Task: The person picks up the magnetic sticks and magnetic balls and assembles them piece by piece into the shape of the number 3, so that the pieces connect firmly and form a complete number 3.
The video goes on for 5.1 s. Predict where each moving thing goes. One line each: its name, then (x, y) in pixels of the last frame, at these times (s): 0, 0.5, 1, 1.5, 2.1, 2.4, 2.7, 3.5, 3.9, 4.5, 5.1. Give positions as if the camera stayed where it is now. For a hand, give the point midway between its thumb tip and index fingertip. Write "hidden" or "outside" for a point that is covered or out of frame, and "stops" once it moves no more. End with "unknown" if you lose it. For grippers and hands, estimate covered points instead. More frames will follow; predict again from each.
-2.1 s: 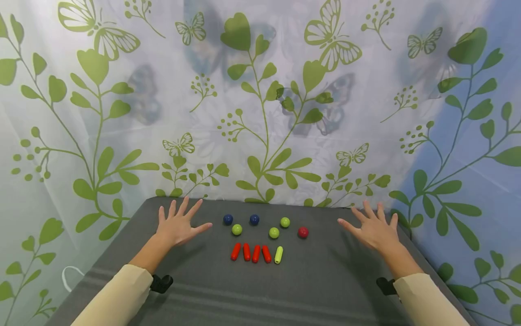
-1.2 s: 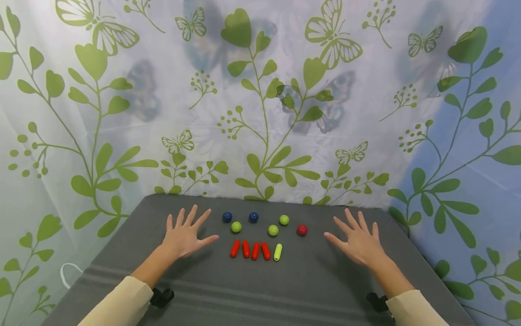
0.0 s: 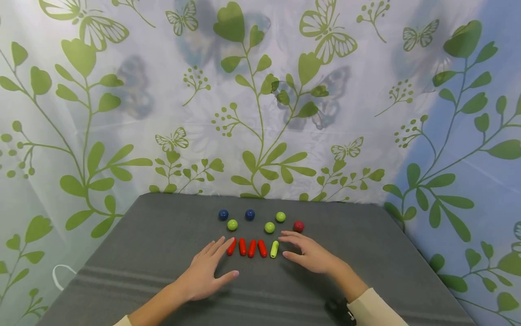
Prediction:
lime green magnetic stick: (274, 249) (274, 249) (274, 249) (275, 253) (278, 263) (280, 271) (280, 280) (276, 294) (276, 294) stops
left hand: (239, 256) (243, 274) (244, 279) (245, 282) (252, 280) (260, 282) (266, 284) (274, 297) (276, 299) stops
right hand: (285, 248) (279, 248) (279, 249) (282, 253) (287, 266) (288, 275) (289, 283) (286, 297) (286, 296) (293, 267) (302, 231)

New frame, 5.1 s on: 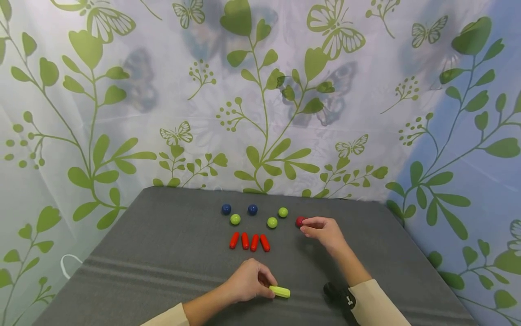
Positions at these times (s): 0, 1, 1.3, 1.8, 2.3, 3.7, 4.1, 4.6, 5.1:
red magnetic ball: (300, 222) (301, 223) (302, 225) (303, 235) (304, 247) (306, 287) (304, 292) stops
left hand: (278, 295) (278, 297) (278, 297) (278, 297) (278, 297) (282, 295) (284, 296) (285, 295) (266, 251)
right hand: (305, 227) (303, 223) (303, 225) (305, 236) (305, 249) (309, 289) (306, 295) stops

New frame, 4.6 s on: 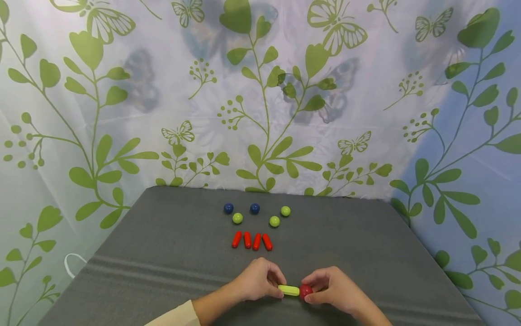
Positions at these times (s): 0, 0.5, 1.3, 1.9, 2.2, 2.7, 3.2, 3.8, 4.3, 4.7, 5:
dark blue magnetic ball: (228, 208) (228, 208) (228, 208) (228, 206) (229, 205) (229, 211) (228, 214) (238, 225) (249, 246) (255, 261) (260, 273)
left hand: (287, 294) (268, 250) (229, 205) (230, 205) (232, 207) (233, 212) (233, 214) (245, 226) (257, 249) (262, 265) (267, 276)

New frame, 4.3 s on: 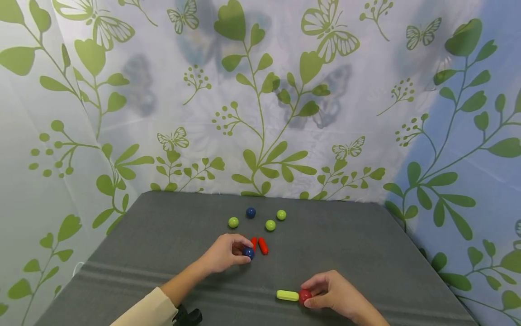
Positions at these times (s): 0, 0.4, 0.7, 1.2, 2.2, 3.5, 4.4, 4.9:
dark blue magnetic ball: (248, 254) (254, 268) (260, 280) (264, 288) (267, 287) stops
left hand: (255, 256) (260, 272) (266, 284) (270, 292) (280, 292) (286, 296) stops
right hand: (307, 298) (306, 297) (308, 299) (306, 299) (304, 291) (275, 244) (263, 242) (263, 245)

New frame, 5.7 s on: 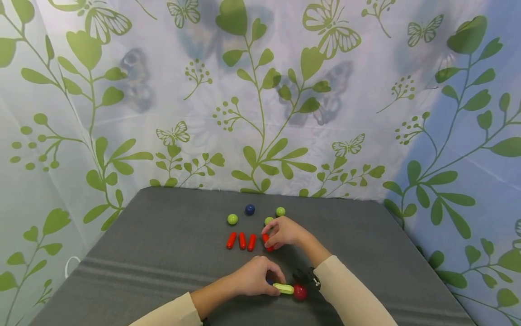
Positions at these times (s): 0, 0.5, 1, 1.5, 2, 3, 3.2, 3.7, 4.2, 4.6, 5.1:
red magnetic stick: (267, 243) (279, 243) (287, 246) (294, 252) (298, 264) (299, 274) stops
left hand: (285, 292) (293, 291) (295, 292) (296, 294) (296, 294) (296, 293) (297, 294) (302, 293) stops
right hand: (268, 242) (279, 242) (288, 244) (295, 249) (299, 259) (300, 269) (301, 268) (302, 267) (303, 259) (296, 239) (290, 224)

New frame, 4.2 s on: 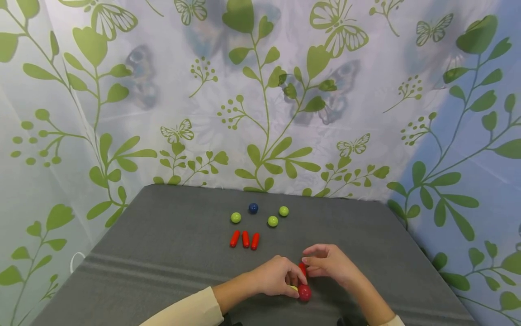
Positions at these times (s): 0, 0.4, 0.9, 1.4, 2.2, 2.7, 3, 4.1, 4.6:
lime green magnetic ball: (283, 211) (283, 211) (283, 211) (283, 211) (284, 212) (284, 213) (288, 215) (298, 244) (302, 252)
right hand: (307, 258) (300, 239) (294, 224) (290, 215) (287, 211) (288, 211) (290, 214) (300, 243) (304, 252)

